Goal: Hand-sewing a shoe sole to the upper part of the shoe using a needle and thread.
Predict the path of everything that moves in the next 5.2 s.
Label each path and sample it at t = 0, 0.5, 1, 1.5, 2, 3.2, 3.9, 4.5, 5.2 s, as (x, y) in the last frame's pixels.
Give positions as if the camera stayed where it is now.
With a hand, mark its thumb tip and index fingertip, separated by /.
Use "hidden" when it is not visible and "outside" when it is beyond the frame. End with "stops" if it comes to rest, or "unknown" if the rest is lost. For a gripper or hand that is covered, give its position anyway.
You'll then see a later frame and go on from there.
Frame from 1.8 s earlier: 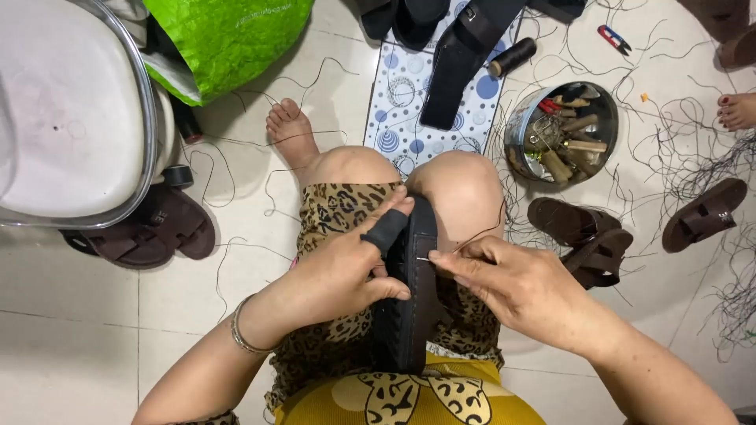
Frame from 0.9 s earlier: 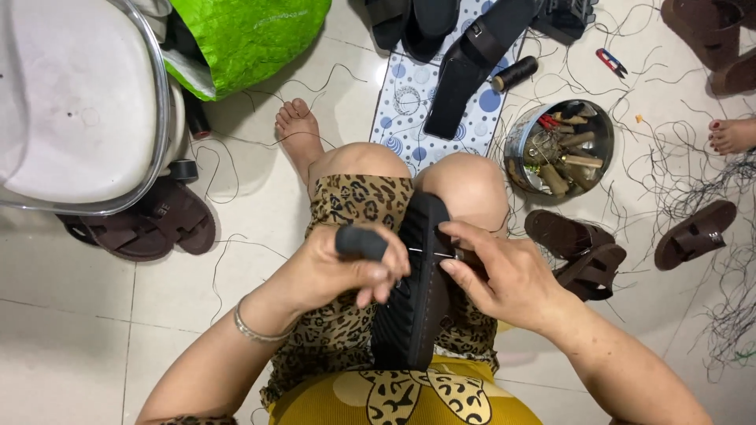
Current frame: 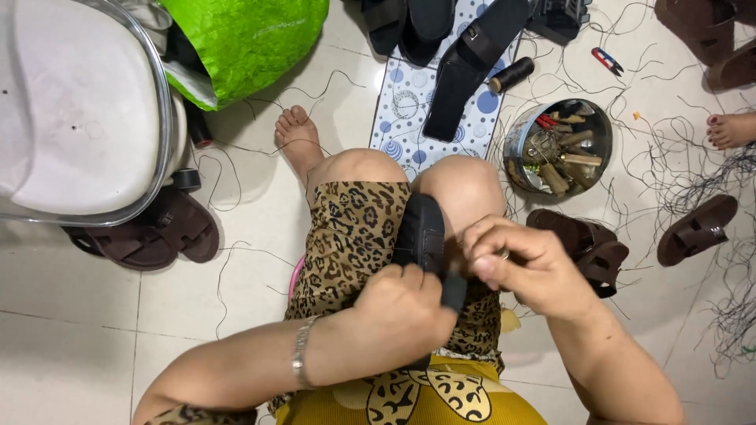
black sandal with ribbed sole: (419, 254) (419, 254) (419, 254) (419, 254) (419, 254) (411, 280) (409, 286) (417, 280) (421, 283)
wooden-handled sewing awl: (501, 254) (515, 245) (483, 271) (495, 278) (506, 285) (473, 251) (448, 251) (549, 300) (516, 271)
dark stitching thread: (458, 260) (458, 246) (443, 278) (541, 222) (494, 226) (483, 218) (474, 221) (466, 254) (476, 232)
left hand: (437, 302)/(424, 317) (462, 336)/(430, 338) (441, 362)/(420, 353) (383, 267)/(365, 307) (446, 173)/(454, 157) (417, 288)/(417, 200) (400, 256)/(399, 255) (400, 245)/(398, 212) (410, 260)/(413, 232)
right hand: (475, 265)/(475, 277) (477, 253)/(470, 232) (452, 282)/(431, 287) (709, 146)/(716, 140) (468, 285)/(461, 281) (478, 267)/(441, 244) (442, 262)/(433, 240) (522, 315)/(536, 331) (476, 287)/(472, 289)

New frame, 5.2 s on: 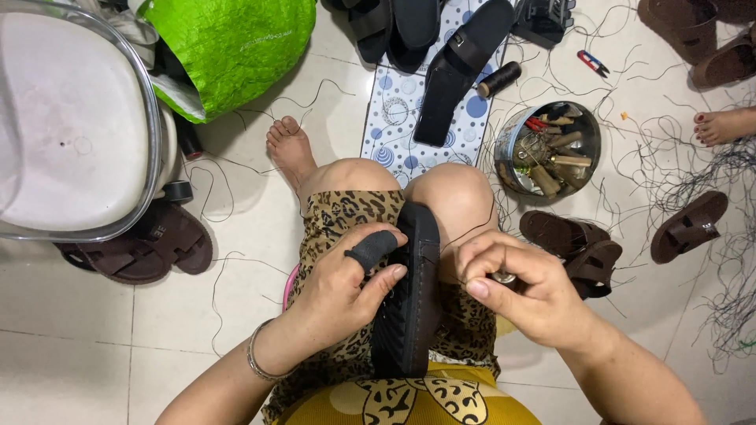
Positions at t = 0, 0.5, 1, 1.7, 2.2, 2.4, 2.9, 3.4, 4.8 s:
black sandal with ribbed sole: (410, 290) (405, 290) (405, 293) (405, 293) (401, 291) (402, 290) (393, 291) (402, 289) (406, 280)
wooden-handled sewing awl: (502, 276) (499, 274) (497, 272) (586, 207) (459, 250) (467, 248) (443, 251) (546, 253) hidden
dark stitching thread: (463, 238) (448, 240) (455, 252) (463, 249) (473, 223) (473, 223) (467, 223) (454, 254) (516, 222)
left hand: (399, 268)/(401, 240) (390, 273)/(392, 248) (421, 236)/(422, 248) (245, 122)/(229, 145) (404, 284)/(403, 205) (409, 282)/(405, 206) (373, 279)/(375, 273) (375, 242)/(371, 228) (422, 290)/(387, 277)
right hand: (463, 293)/(460, 295) (483, 225)/(510, 240) (474, 271)/(468, 237) (552, 207)/(562, 176) (472, 268)/(427, 244) (483, 264)/(431, 245) (435, 262)/(428, 230) (537, 267)/(506, 226) (436, 255)/(435, 248)

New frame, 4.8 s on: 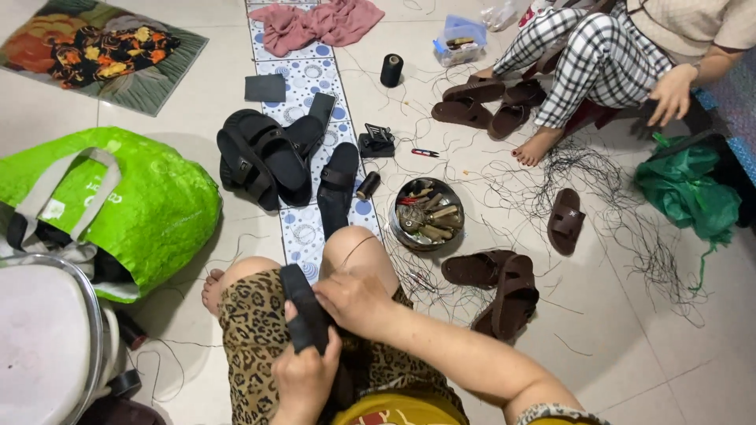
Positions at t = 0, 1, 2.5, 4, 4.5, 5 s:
black sandal with ribbed sole: (310, 321) (300, 309) (292, 291) (275, 299) (274, 285) (252, 265)
wooden-handled sewing awl: hidden hidden hidden (307, 278) (323, 275) (342, 253)
dark stitching thread: (360, 244) (326, 252) (304, 252) (322, 240) (326, 249) (334, 275)
left hand: (331, 328)/(297, 327) (296, 322)/(286, 305) (190, 226)/(208, 232) (305, 302)/(287, 276) (298, 302)/(301, 321) (336, 311)/(327, 325)
right hand: (320, 291)/(318, 286) (318, 280)/(317, 274) (336, 246)/(343, 256) (310, 283)/(306, 271) (328, 282)/(312, 269) (327, 267)/(337, 278)

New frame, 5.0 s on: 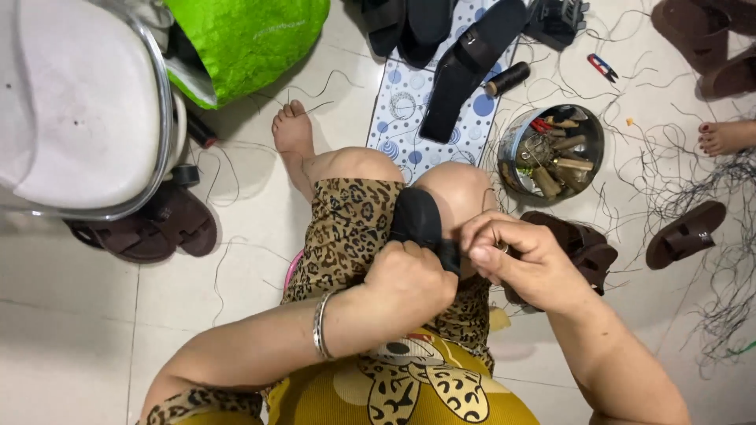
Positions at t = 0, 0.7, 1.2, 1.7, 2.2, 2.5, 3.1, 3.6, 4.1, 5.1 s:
black sandal with ribbed sole: (417, 230) (417, 230) (417, 230) (417, 230) (402, 251) (400, 255) (405, 256) (408, 263) stops
wooden-handled sewing awl: (501, 247) (491, 258) (483, 268) (553, 199) (459, 254) (459, 248) (439, 248) (491, 274) (490, 245) (486, 272)
dark stitching thread: (467, 254) (464, 242) (435, 249) (466, 215) (464, 204) (464, 204) (458, 195) (447, 224) (453, 229) (466, 207)
left hand: (439, 280)/(423, 290) (386, 284)/(365, 304) (425, 112)/(431, 109) (280, 104)/(275, 116) (404, 270)/(408, 190) (410, 265)/(410, 187) (388, 249)/(390, 247) (369, 241)/(373, 216) (371, 234)/(373, 212) (402, 95)/(423, 93)
right hand: (475, 257)/(476, 270) (699, 139)/(706, 121) (450, 270)/(443, 276) (526, 196)/(533, 163) (468, 265)/(431, 248) (454, 266)/(436, 246) (434, 263)/(433, 233) (470, 283)/(460, 270) (469, 250)/(471, 256) (448, 272)/(441, 271)

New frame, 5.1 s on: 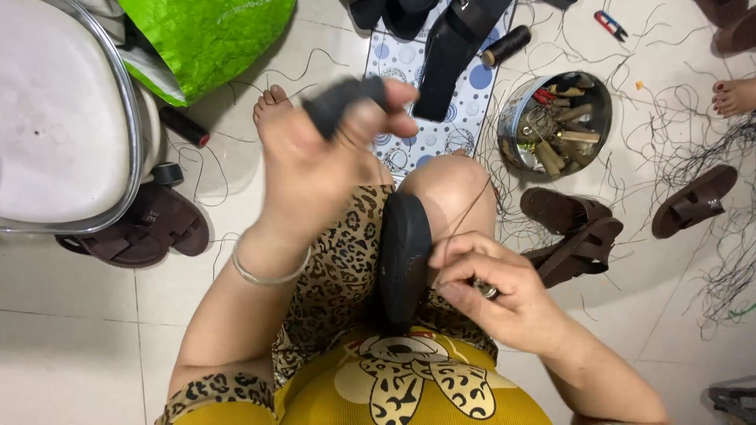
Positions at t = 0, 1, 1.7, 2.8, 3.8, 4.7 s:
black sandal with ribbed sole: (403, 262) (403, 262) (403, 262) (386, 352) (392, 261) (396, 275)
dark stitching thread: (461, 224) (454, 214) (454, 214) (438, 236) (439, 210) hidden
red-handled thread snips: hidden (494, 192) (524, 209) (441, 244) (466, 221) (427, 254)
left hand: (374, 110)/(403, 95) (192, 239)/(184, 243) (468, 273)/(422, 233) (424, 330)/(431, 327) (391, 272)/(360, 269) (378, 269)/(376, 269)
right hand: (444, 289)/(436, 287) (505, 204)/(507, 200) (518, 222)/(511, 217) (417, 267)/(433, 253) (472, 245)/(466, 225) (420, 295)/(434, 270)

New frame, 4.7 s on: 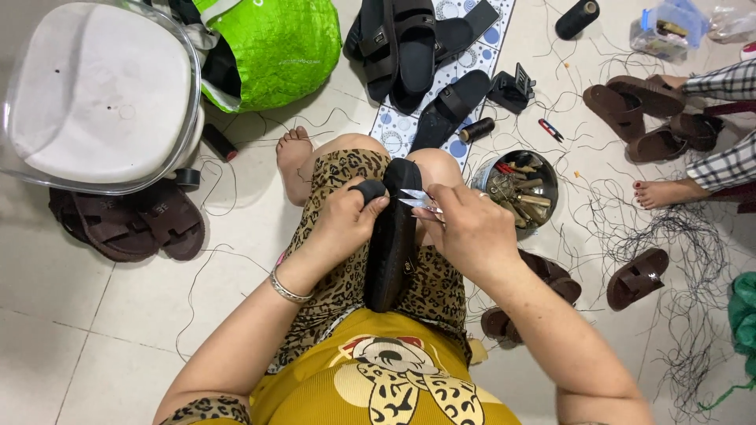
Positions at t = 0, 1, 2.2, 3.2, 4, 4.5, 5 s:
black sandal with ribbed sole: (392, 236) (389, 238) (397, 184) (399, 175) (401, 164) (403, 167) (404, 170)
wooden-handled sewing awl: hidden hidden (427, 259) (433, 266) (436, 270) (405, 251) (434, 231)
red-handled thread snips: (423, 203) (481, 248) (466, 245) stops
left hand: (387, 193)/(383, 202) (433, 156)/(399, 156) (393, 273)/(393, 206) (403, 270)/(397, 212) (402, 269)/(398, 209) (394, 265)/(394, 212) (389, 247)/(398, 222)
right hand: (418, 214)/(431, 190) (477, 250)/(485, 250) (430, 266)/(410, 249) (451, 284)/(413, 259) (446, 287)/(410, 260) (408, 255)/(405, 243) (434, 260)/(416, 266)

